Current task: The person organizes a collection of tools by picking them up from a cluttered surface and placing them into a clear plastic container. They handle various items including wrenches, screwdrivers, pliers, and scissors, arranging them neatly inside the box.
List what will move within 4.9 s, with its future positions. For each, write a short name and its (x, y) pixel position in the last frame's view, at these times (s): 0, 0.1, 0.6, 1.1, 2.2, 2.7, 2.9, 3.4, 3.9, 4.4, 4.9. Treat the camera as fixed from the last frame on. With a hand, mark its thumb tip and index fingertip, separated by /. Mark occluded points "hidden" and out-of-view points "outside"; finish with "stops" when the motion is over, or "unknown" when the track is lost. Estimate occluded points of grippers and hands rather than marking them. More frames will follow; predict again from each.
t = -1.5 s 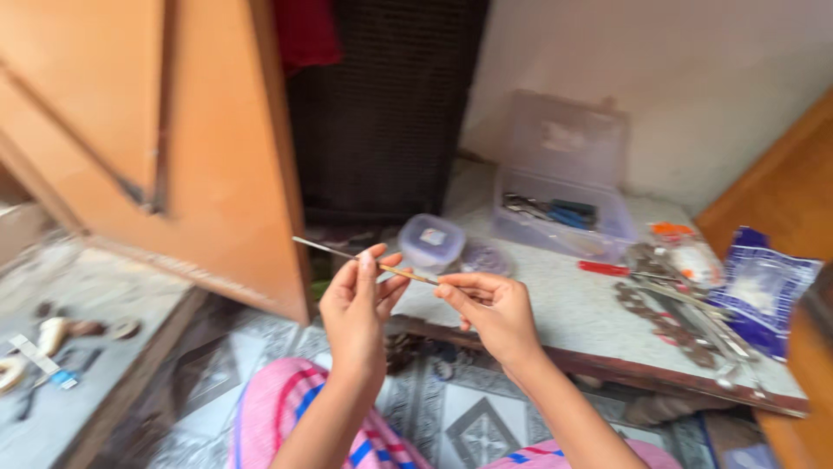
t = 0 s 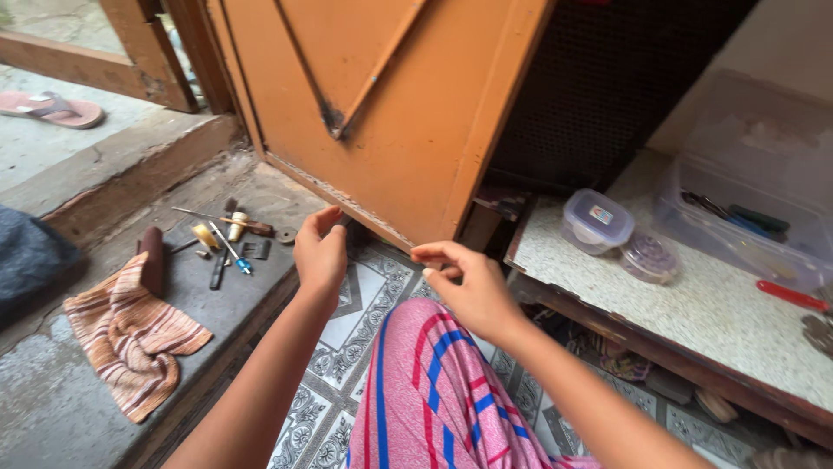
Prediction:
flat multi-hole spanner: (820, 335) (820, 335) (820, 335) (820, 335) outside outside (757, 190) (750, 216) stops
left hand: (337, 228)/(335, 210) (367, 223)/(369, 206) (626, 236)/(639, 240) (724, 263)/(743, 232) (725, 266)/(730, 207) (728, 267)/(724, 207) stops
right hand: (426, 273)/(417, 253) (464, 272)/(453, 254) (663, 293)/(643, 283) (803, 322)/(803, 302) (830, 355)/outside outside/(830, 227) (757, 197)/(746, 198) outside outside outside outside

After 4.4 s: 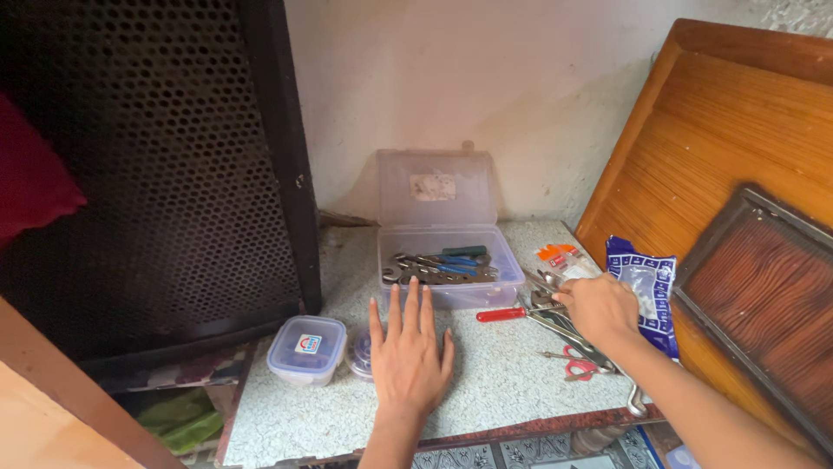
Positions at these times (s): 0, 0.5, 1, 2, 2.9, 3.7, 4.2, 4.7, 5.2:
large silver open-end wrench: (566, 297) (576, 247) (432, 263) stops
red-handled screwdriver: (518, 313) (518, 313) (518, 313) (518, 313) (506, 315) (472, 327) (461, 323) (460, 313) (399, 298)
left hand: (447, 333)/(420, 284) (446, 334)/(419, 285) (444, 334)/(416, 285) (443, 336)/(418, 285) (455, 336)/(429, 282) (461, 341)/(447, 340) (454, 346)/(438, 348) (455, 347)/(445, 338) (417, 312)/(412, 317)
right hand: (556, 296)/(562, 293) (615, 254)/(613, 256) (475, 253)/(461, 249) (556, 322)/(554, 301) (551, 309)/(553, 305) (510, 317)/(554, 284) (498, 327)/(507, 298) (496, 331)/(511, 304) (481, 341)/(490, 325)

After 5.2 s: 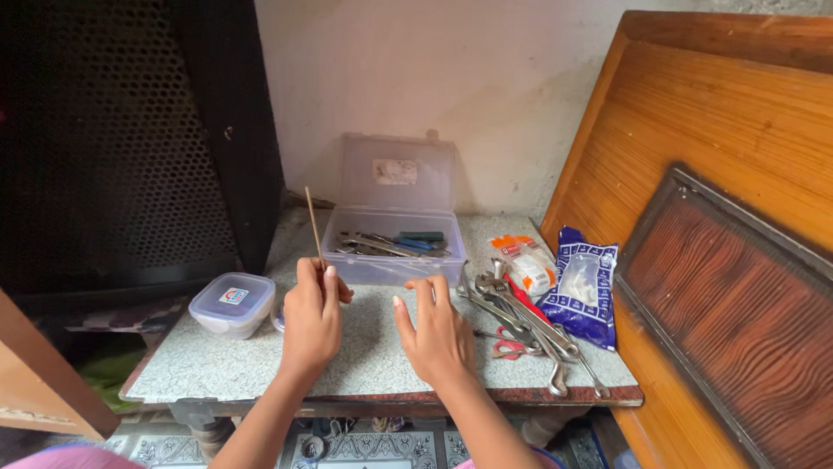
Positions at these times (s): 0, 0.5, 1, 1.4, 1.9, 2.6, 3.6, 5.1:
red-handled screwdriver: (319, 254) (307, 255) (332, 249) (408, 222) (411, 224) (393, 227) (404, 233) (404, 233)
dark-headed steel wrench: (510, 297) (510, 297) (510, 297) (510, 297) (510, 297) (510, 297) (510, 297) (481, 234)
left hand: (332, 267)/(331, 274) (325, 263)/(320, 267) (342, 268)/(336, 271) (343, 253)/(342, 230) (353, 266)/(341, 235) (347, 263)/(340, 242) (376, 312)/(385, 272) (363, 294)/(371, 263)
right hand: (397, 302)/(412, 289) (395, 303)/(405, 311) (356, 295)/(365, 278) (419, 251)/(423, 251) (417, 221)/(421, 220) (413, 241)/(401, 230) (408, 303)/(403, 287) (472, 235)/(486, 255)

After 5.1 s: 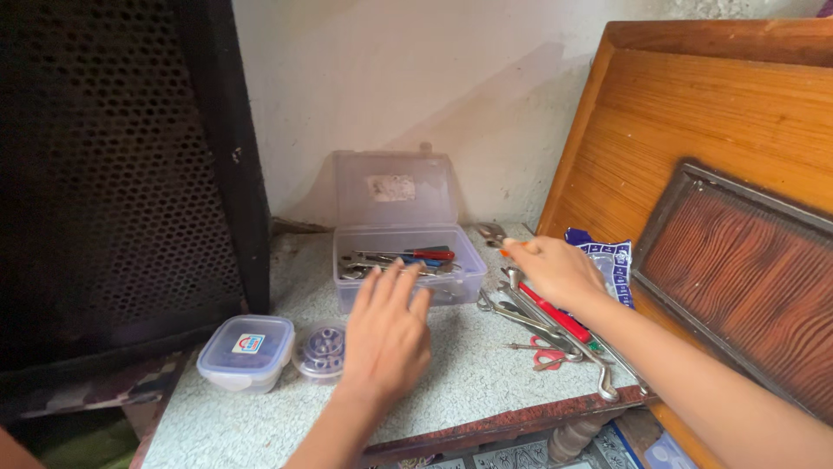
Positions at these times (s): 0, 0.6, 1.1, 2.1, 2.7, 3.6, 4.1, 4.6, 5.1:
dark-headed steel wrench: (508, 244) (396, 238) (381, 252) stops
small silver open-end wrench: (514, 317) (514, 317) (514, 317) (514, 317) (514, 317) (514, 311) (529, 309) (516, 233) (416, 255)
left hand: (415, 323)/(420, 289) (378, 286)/(361, 266) (375, 286)/(359, 275) (378, 299)/(377, 266) (443, 316)/(418, 260) (434, 320)/(415, 264) (433, 322)/(414, 265) (430, 322)/(410, 261) (429, 319)/(404, 261)
right hand: (511, 247)/(522, 265) (398, 243)/(413, 237) (418, 233)/(412, 229) (542, 310)/(540, 286) (554, 305)/(551, 297) (534, 320)/(545, 320) (547, 314)/(546, 306) (529, 232)/(530, 229) (428, 243)/(428, 242)

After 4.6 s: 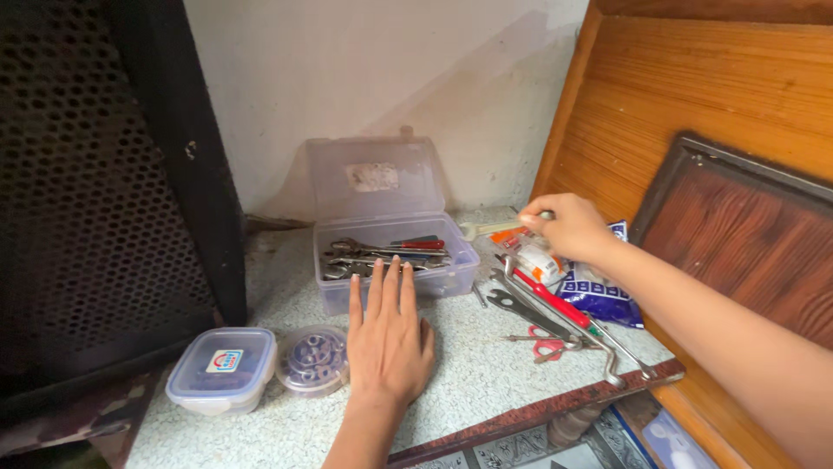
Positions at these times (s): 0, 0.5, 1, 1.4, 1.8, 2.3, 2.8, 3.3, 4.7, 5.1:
small silver open-end wrench: (505, 224) (403, 252) (405, 249) (400, 253) hidden hidden hidden hidden hidden hidden
flat black spanner: (527, 313) (527, 313) (527, 313) (527, 313) (527, 313) (527, 313) (520, 315) (513, 304) (416, 296) (392, 298)
left hand: (423, 325)/(399, 262) (422, 323)/(392, 262) (421, 324)/(390, 263) (421, 324)/(392, 264) (423, 321)/(394, 263) (422, 330)/(407, 270) (414, 331)/(407, 269) (413, 333)/(405, 269) (403, 290)/(393, 297) (368, 284)/(370, 285)
right hand: (520, 222)/(521, 219) (415, 240)/(415, 238) (430, 236)/(427, 236) (436, 240)/(422, 244) (440, 299)/(433, 261) (449, 318)/(437, 269) (523, 325)/(531, 311) (525, 298)/(533, 303) (419, 307)/(414, 315) (449, 292)/(439, 292)

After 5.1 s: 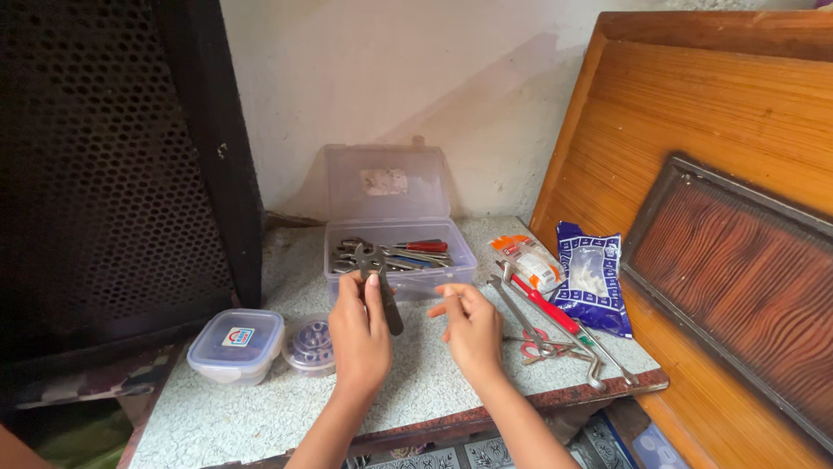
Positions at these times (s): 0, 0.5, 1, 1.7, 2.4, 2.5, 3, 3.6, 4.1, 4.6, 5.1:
flat black spanner: (381, 289) (406, 223) (431, 250) hidden hidden hidden hidden hidden hidden hidden hidden
long silver ring spanner: (553, 322) (553, 322) (553, 322) (553, 322) (553, 322) (553, 322) (540, 316) (564, 293) (483, 254) (407, 243) (393, 255)
left hand: (369, 280)/(372, 282) (402, 233)/(397, 225) (422, 239)/(424, 239) (428, 306)/(421, 259) (429, 317)/(419, 260) (429, 316)/(420, 261) (427, 316)/(417, 262) (425, 315)/(416, 262) (421, 303)/(391, 258) (418, 300)/(371, 260) (420, 302)/(371, 262)
right hand: (447, 293)/(438, 293) (437, 320)/(439, 263) (442, 329)/(440, 261) (430, 317)/(440, 265) (535, 300)/(541, 287) (540, 315)/(551, 304) (544, 328)/(553, 319) (564, 295)/(563, 283) (489, 261)/(485, 254) (406, 241)/(406, 240) (404, 258)/(398, 251)

